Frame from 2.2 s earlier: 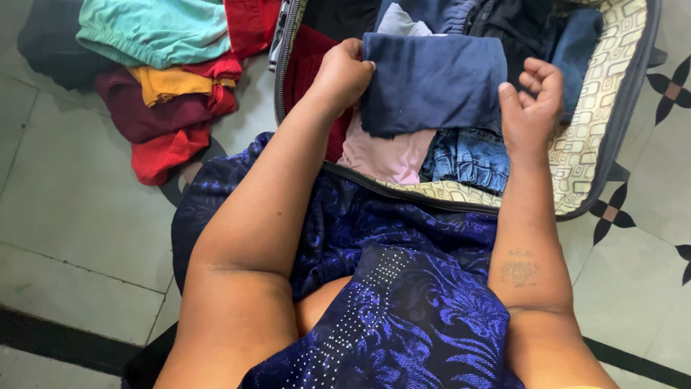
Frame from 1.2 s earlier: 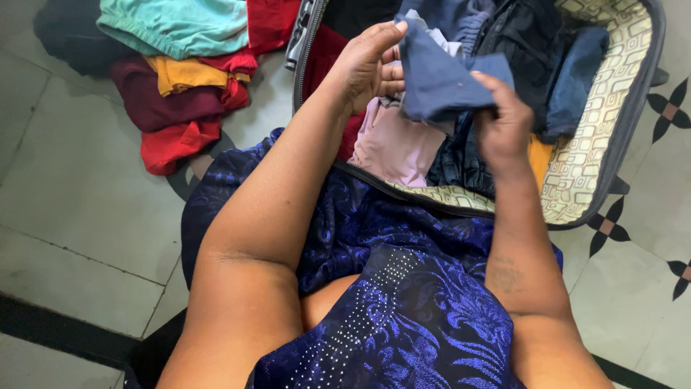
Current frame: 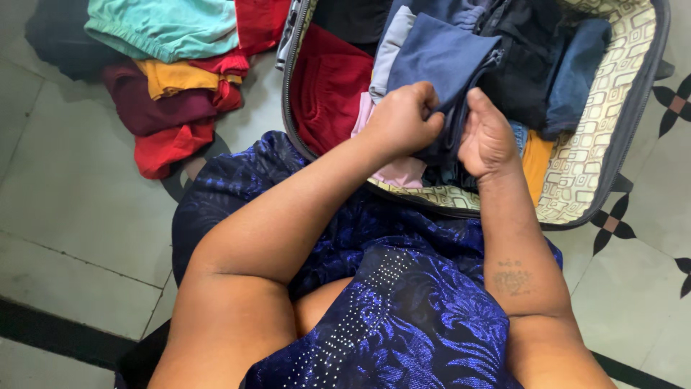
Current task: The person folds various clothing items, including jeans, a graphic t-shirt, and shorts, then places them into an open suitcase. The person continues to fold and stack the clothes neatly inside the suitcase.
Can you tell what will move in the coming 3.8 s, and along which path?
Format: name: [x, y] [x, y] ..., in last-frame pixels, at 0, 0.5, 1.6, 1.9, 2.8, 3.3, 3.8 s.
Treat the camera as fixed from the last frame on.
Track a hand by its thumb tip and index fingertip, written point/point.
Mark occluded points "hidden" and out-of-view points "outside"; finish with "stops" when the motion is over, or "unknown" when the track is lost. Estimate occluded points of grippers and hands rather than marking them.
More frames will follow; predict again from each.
navy sleeveless "Forty & Fabulous" shirt: [443, 70] [409, 81] [432, 66] stops
left hand: [441, 115]/[432, 105] [337, 73]/[328, 58] [343, 59]/[346, 25] [334, 60]/[345, 31] [335, 94]/[360, 73] [349, 77]/[360, 67] [366, 55]/[368, 40]
right hand: [480, 88]/[451, 78] [469, 93]/[457, 78] [527, 87]/[558, 57] [525, 100]/[530, 91] [495, 142]/[489, 119] [495, 143]/[481, 118] [480, 150]/[470, 121]

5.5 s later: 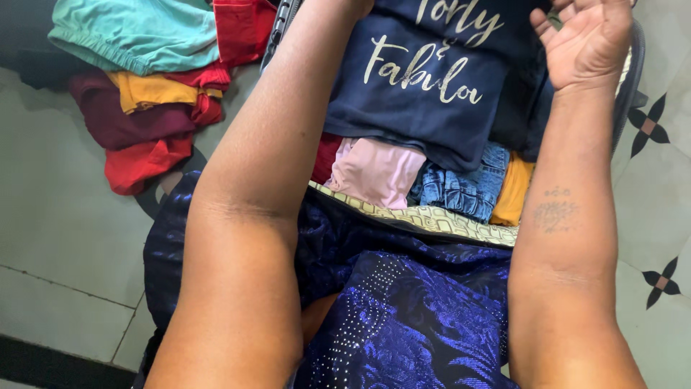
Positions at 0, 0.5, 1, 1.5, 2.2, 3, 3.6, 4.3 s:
navy sleeveless "Forty & Fabulous" shirt: [425, 59] [431, 64] [423, 62] [424, 69] [423, 73] [431, 76] [460, 119] [410, 110]
right hand: outside [640, 3]/outside [595, 46]/[575, 24] [502, 94]/[496, 88] [476, 111]/[476, 108] [519, 102]/[528, 92] [624, 112]/[600, 95] [471, 143]/[471, 120]

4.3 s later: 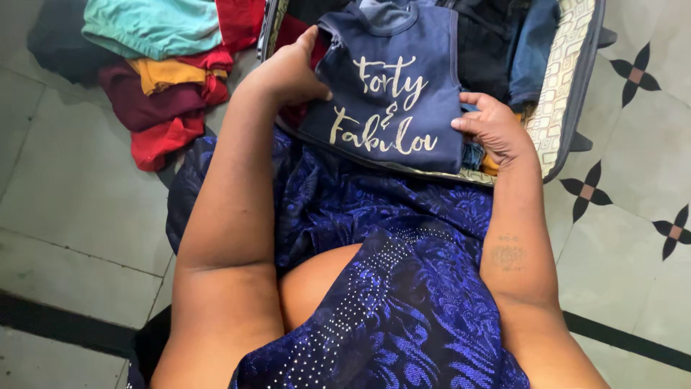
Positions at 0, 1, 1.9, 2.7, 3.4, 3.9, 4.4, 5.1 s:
navy sleeveless "Forty & Fabulous" shirt: [389, 92] outside [409, 52] [406, 74] [403, 72] [404, 70] [400, 66] [366, 55]
left hand: [325, 98]/[308, 26] outside [332, 79]/[332, 69] [327, 106]/[323, 105] [345, 112]/[321, 95] [346, 107]/[315, 71] [352, 101]/[344, 96] [341, 81]/[340, 88]
right hand: [456, 122]/[456, 97] outside [483, 92]/[494, 74] [474, 121]/[475, 118] [466, 117]/[472, 124] [465, 116]/[470, 111] [448, 74]/[459, 58] [342, 116]/[341, 93]

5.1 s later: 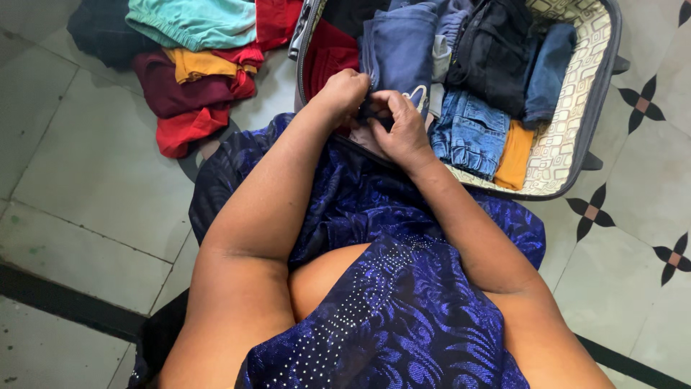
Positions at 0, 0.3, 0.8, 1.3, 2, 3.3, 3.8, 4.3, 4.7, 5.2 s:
navy sleeveless "Forty & Fabulous" shirt: [399, 63] [398, 72] [430, 107] [410, 104] [414, 84] [459, 108] [534, 150] [530, 149] [527, 148] [523, 149]
left hand: [371, 86]/[368, 92] [380, 97]/[353, 55] [420, 78]/[406, 28] [389, 99]/[383, 82] [391, 100]/[372, 66] [442, 124]/[416, 56] [512, 168]/[519, 110] [501, 173]/[516, 130] [506, 179]/[529, 134] [505, 180]/[513, 138]
right hand: [370, 121]/[372, 98] [391, 132]/[400, 106] [455, 107]/[459, 94] [469, 89]/[472, 83] [444, 99]/[470, 78] [477, 126]/[487, 89] [552, 166]/[565, 140] [536, 172]/[545, 152] [505, 181]/[519, 156] [510, 156]/[522, 124]

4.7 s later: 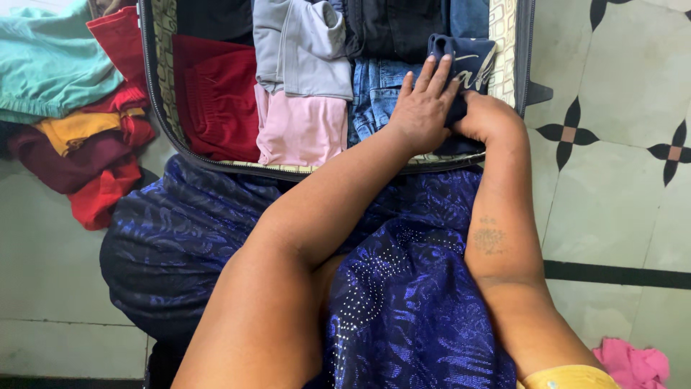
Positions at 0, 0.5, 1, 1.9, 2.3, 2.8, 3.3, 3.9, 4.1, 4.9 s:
left hand: [447, 131]/[456, 74] [447, 133]/[444, 82] [436, 137]/[445, 74] [428, 147]/[439, 81] [428, 143]/[438, 83] [431, 140]/[438, 82] [431, 140]/[434, 79] stops
right hand: [451, 130]/[460, 96] [449, 102]/[451, 60] [447, 98]/[455, 56] [437, 116]/[451, 72] [437, 131]/[448, 121] [447, 86]/[448, 82] [438, 91]/[428, 54] [437, 87]/[431, 52] [448, 67]/[453, 42] [444, 89]/[448, 91]

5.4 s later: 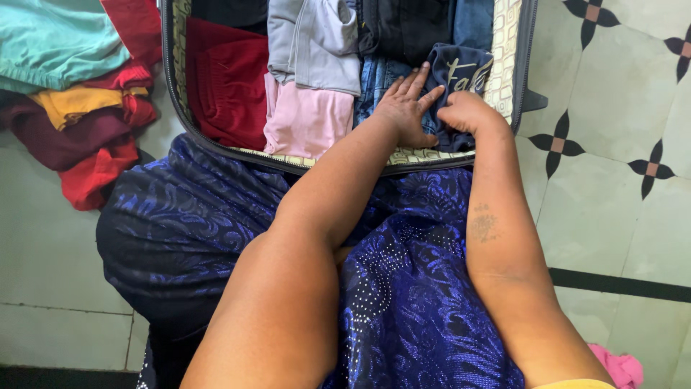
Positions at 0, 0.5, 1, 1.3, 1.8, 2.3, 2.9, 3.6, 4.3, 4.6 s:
left hand: [434, 144]/[441, 86] [432, 152]/[431, 87] [424, 148]/[425, 86] [427, 144]/[422, 77] [413, 139]/[409, 67] [389, 93]/[350, 20] [363, 38]/outside [351, 40]/outside [342, 91]/[322, 56] [312, 82]/[292, 43]
right hand: [441, 118]/[445, 119] [430, 137]/[440, 116] [415, 123]/[438, 78] [422, 109]/[445, 68] [416, 114]/[426, 70] [416, 111]/[428, 70] [420, 111]/[429, 68] [419, 111]/[428, 68] [381, 97]/[394, 50] [306, 88]/[293, 49]

